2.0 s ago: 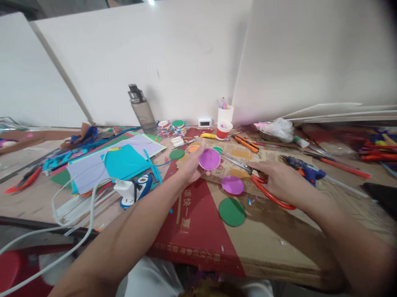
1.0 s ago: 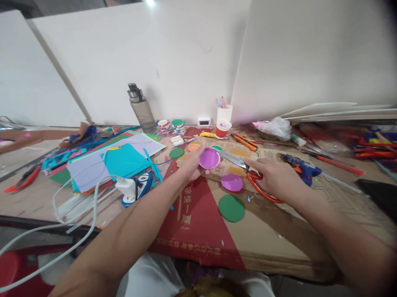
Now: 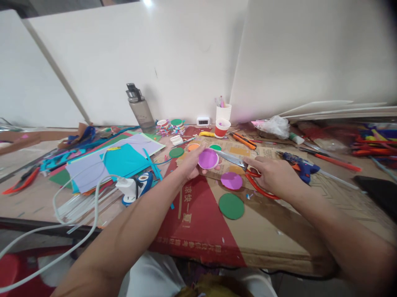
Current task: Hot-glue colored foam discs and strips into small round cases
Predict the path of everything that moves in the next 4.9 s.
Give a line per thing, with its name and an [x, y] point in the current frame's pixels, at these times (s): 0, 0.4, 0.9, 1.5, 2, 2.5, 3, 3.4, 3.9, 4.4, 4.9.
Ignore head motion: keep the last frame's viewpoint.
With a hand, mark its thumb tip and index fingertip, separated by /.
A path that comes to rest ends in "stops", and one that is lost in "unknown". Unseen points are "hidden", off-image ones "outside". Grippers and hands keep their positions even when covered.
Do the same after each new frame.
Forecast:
round case with purple foam top: [208, 159] [208, 159] [211, 155] [216, 157] [218, 158] [223, 162] [225, 161] [225, 161] [226, 159] [224, 159] [219, 158]
scissors with red and yellow handles: [246, 167] [246, 166] [251, 166] [270, 173] stops
left hand: [208, 142]/[217, 153] [207, 141]/[217, 154] [207, 145]/[218, 143] [208, 145]/[225, 148] [211, 143]/[225, 148] [218, 151]/[221, 155] [220, 153]/[221, 158] [218, 152]/[222, 157] [220, 153]/[221, 157] [217, 152]/[220, 155] [215, 150]/[215, 153]
right hand: [256, 170]/[244, 162] [255, 171]/[244, 163] [253, 169]/[252, 165] [228, 171]/[232, 144] [217, 169]/[217, 146] [225, 170]/[225, 146] [225, 169]/[224, 147] [226, 169]/[225, 148] [226, 168]/[225, 146] [231, 165]/[232, 151] [232, 191]/[222, 173]

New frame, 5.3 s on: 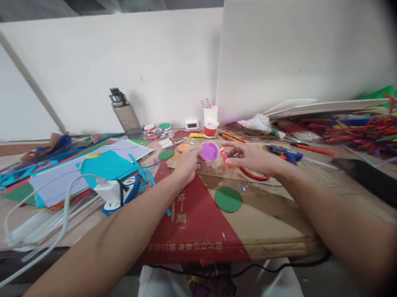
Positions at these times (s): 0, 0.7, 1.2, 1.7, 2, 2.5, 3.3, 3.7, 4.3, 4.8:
round case with purple foam top: [209, 152] [189, 158] stops
round case with purple foam top: [224, 157] [219, 147] [221, 149] [225, 152] [223, 158] [221, 153] [214, 150] [216, 152] [218, 152] [212, 148]
left hand: [205, 146]/[207, 149] [214, 147]/[214, 146] [216, 148]/[215, 149] [227, 158]/[221, 156] [229, 170]/[228, 138] [226, 168]/[227, 141] [215, 159]/[218, 141] [218, 151]/[219, 146] [219, 149]/[222, 146] [208, 146]/[213, 142]
right hand: [224, 163]/[216, 149] [228, 142]/[224, 151] [228, 142]/[223, 150] [228, 143]/[222, 152] [225, 146]/[220, 154] [219, 155]/[218, 151] [224, 149]/[221, 150] [225, 152]/[222, 153] [226, 147]/[224, 152] [228, 144]/[228, 156]

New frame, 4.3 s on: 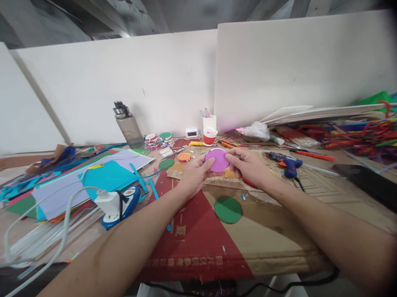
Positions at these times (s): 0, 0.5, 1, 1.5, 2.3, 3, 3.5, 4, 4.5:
round case with purple foam top: [217, 161] [211, 157] [211, 157] [208, 158] [190, 147] [199, 152] [179, 143] [192, 148] [231, 174]
left hand: [218, 158]/[221, 155] [207, 154]/[212, 151] [207, 155]/[212, 152] [205, 154]/[207, 153] [189, 143]/[189, 142] [200, 151]/[199, 147] [177, 140]/[175, 138] [192, 144]/[192, 144] [228, 179]/[234, 169]
right hand: [225, 156]/[224, 161] [227, 153]/[227, 164] [225, 157]/[223, 164] [228, 156]/[227, 163] [236, 151]/[235, 155] [241, 147]/[238, 151] [243, 146]/[240, 149] [258, 135]/[252, 134] [241, 149]/[238, 151]

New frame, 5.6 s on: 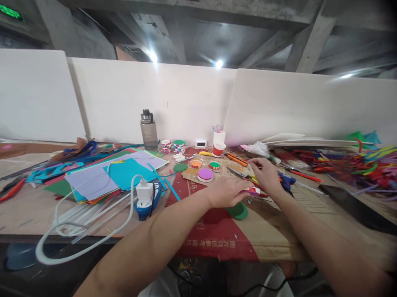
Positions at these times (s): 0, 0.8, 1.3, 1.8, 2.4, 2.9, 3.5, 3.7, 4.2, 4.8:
round case with purple foam top: [254, 192] [246, 191] [249, 194] [241, 180] [219, 156] [226, 163] [219, 160] [225, 165] [240, 189] [267, 219]
red and clear pen: hidden hidden hidden [243, 146] [229, 153] [234, 153] [236, 153] [233, 155] [247, 147] [247, 156]
left hand: [249, 196]/[252, 190] [244, 195]/[247, 189] [246, 198]/[251, 193] [240, 182]/[242, 179] [220, 153]/[219, 152] [225, 161]/[225, 159] [219, 157]/[219, 156] [227, 162]/[226, 161] [243, 187]/[243, 187] [269, 222]/[273, 216]
right hand: [252, 162]/[250, 163] [256, 153]/[252, 155] [243, 159]/[245, 156] [241, 147]/[240, 148] [236, 162]/[231, 157] [238, 160]/[236, 161] [240, 157]/[234, 150] [237, 159]/[236, 157] [247, 154]/[248, 147] [246, 151]/[246, 154]

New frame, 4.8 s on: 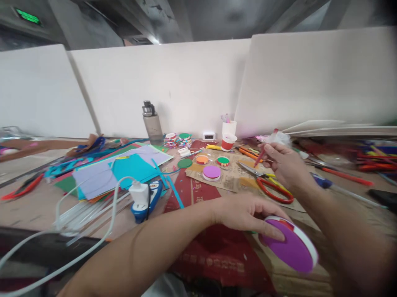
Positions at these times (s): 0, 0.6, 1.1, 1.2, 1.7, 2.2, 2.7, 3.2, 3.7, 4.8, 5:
round case with purple foam top: [290, 244] [287, 243] [280, 233] [280, 232] [280, 232] [277, 233] [278, 236] [272, 207] [250, 169] [249, 170] [246, 167]
red and clear pen: [262, 152] [256, 160] [251, 156] [250, 157] [251, 157] [243, 171] [246, 174] [271, 154] [264, 155] [238, 152] [236, 151]
left hand: [293, 250]/[299, 239] [287, 248]/[298, 237] [289, 238]/[287, 229] [290, 237]/[286, 229] [288, 235]/[283, 230] [284, 237]/[278, 231] [285, 240]/[279, 234] [275, 205]/[273, 199] [251, 166]/[249, 163] [253, 171]/[251, 162] [249, 168]/[248, 159]
right hand: [262, 146]/[261, 149] [251, 154]/[252, 155] [248, 156]/[248, 157] [246, 158]/[248, 157] [246, 155]/[253, 160] [232, 174]/[230, 174] [234, 173]/[228, 173] [266, 148]/[251, 145] [260, 152]/[253, 150] [249, 153]/[246, 154] [251, 152]/[244, 151]

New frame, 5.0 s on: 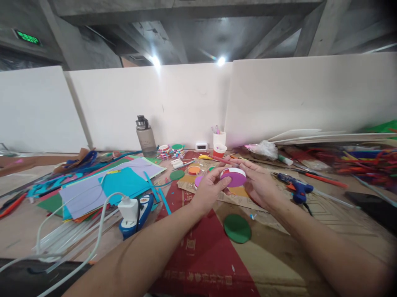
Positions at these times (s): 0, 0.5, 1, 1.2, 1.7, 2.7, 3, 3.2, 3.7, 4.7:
round case with purple foam top: [233, 177] [232, 179] [232, 178] [233, 178] [230, 175] [229, 173] [229, 176] [226, 175] [227, 174] [232, 187]
red and clear pen: [223, 162] [228, 158] [230, 159] [232, 159] [231, 157] [240, 158] [257, 154] [260, 162] [264, 162] [260, 153]
left hand: [235, 178]/[235, 169] [233, 179]/[235, 171] [233, 178]/[233, 170] [233, 179]/[234, 170] [231, 175]/[232, 166] [229, 172]/[229, 167] [231, 174]/[231, 169] [230, 172]/[229, 167] [230, 175]/[231, 167] [235, 189]/[239, 187]
right hand: [236, 163]/[231, 162] [234, 168]/[233, 161] [236, 165]/[232, 164] [241, 159]/[237, 169] [243, 157]/[238, 159] [243, 156]/[238, 159] [253, 155]/[261, 156] [255, 159]/[253, 158] [255, 158]/[246, 164] [250, 153]/[249, 163]

